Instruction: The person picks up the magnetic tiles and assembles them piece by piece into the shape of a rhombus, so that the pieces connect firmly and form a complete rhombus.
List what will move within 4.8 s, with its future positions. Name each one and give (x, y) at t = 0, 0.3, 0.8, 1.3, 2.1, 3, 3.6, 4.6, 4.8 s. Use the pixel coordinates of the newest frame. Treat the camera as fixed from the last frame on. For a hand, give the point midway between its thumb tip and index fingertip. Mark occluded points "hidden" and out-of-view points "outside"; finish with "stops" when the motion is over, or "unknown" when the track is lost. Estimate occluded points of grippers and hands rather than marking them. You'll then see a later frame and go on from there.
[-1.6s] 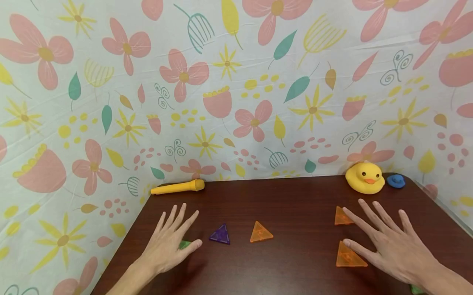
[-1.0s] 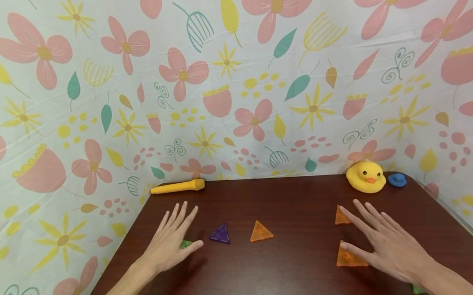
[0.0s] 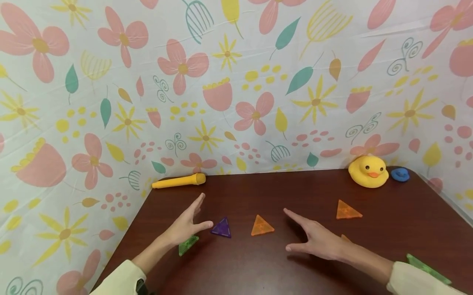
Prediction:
orange triangle tile: (261, 227) (261, 227) (260, 227) (260, 226) (260, 227) (258, 233) (255, 238) stops
left hand: (216, 207) (227, 214) (235, 221) stops
right hand: (291, 226) (276, 228) (265, 223) (266, 223) (269, 222) (267, 230) (265, 236) (266, 240) (266, 239)

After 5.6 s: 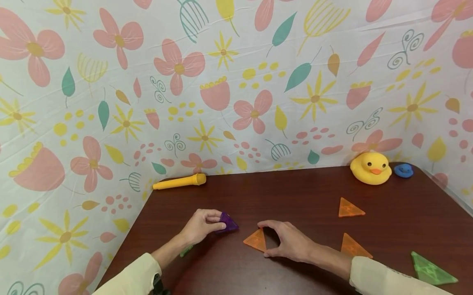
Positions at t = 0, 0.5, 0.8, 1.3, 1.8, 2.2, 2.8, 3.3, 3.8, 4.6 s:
purple triangle tile: (228, 224) (234, 222) (239, 223) (246, 226) (249, 226) stops
left hand: (234, 222) (241, 221) (246, 222) (252, 226) (255, 227) (257, 228) (258, 230) (260, 232) (261, 233) (255, 228)

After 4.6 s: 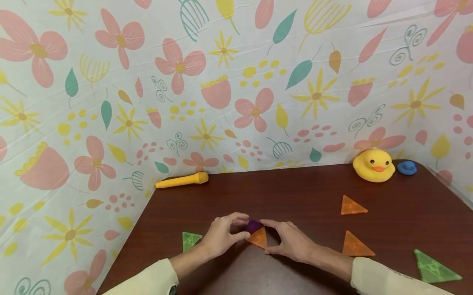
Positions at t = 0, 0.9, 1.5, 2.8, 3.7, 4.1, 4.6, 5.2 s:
green triangle tile: (190, 240) (190, 240) (190, 240) (198, 241) (191, 235) (194, 233) (202, 232) (217, 236)
left hand: (257, 226) (207, 224) (200, 238) (209, 243) (204, 240) (206, 236) (212, 229) (224, 234)

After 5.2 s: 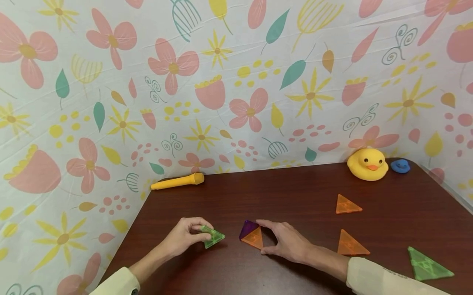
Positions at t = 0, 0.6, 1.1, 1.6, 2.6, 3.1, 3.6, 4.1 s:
green triangle tile: (212, 237) (223, 234) (234, 237) (241, 239) (251, 241) stops
left hand: (220, 234) (230, 231) (240, 234) (245, 236) (256, 241) stops

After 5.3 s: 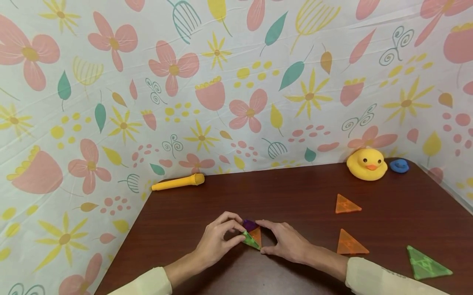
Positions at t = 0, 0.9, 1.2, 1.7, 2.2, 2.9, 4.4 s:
left hand: (253, 236) (254, 235) (253, 234) (253, 235) (252, 237) (251, 238) (259, 184)
right hand: (264, 236) (265, 236) (265, 236) (264, 236) (263, 236) (264, 237) (315, 195)

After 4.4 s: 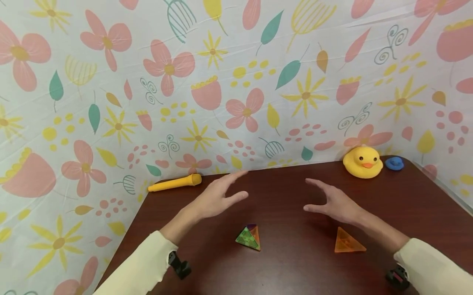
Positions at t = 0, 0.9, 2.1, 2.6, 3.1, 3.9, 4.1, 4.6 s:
orange triangle tile: (347, 242) (347, 242) (346, 241) (341, 240) (337, 240) (334, 238) stops
left hand: (256, 183) (340, 240) (349, 263) (345, 261) (341, 259) stops
right hand: (312, 194) (343, 192) (344, 199) (344, 200) (342, 202) stops

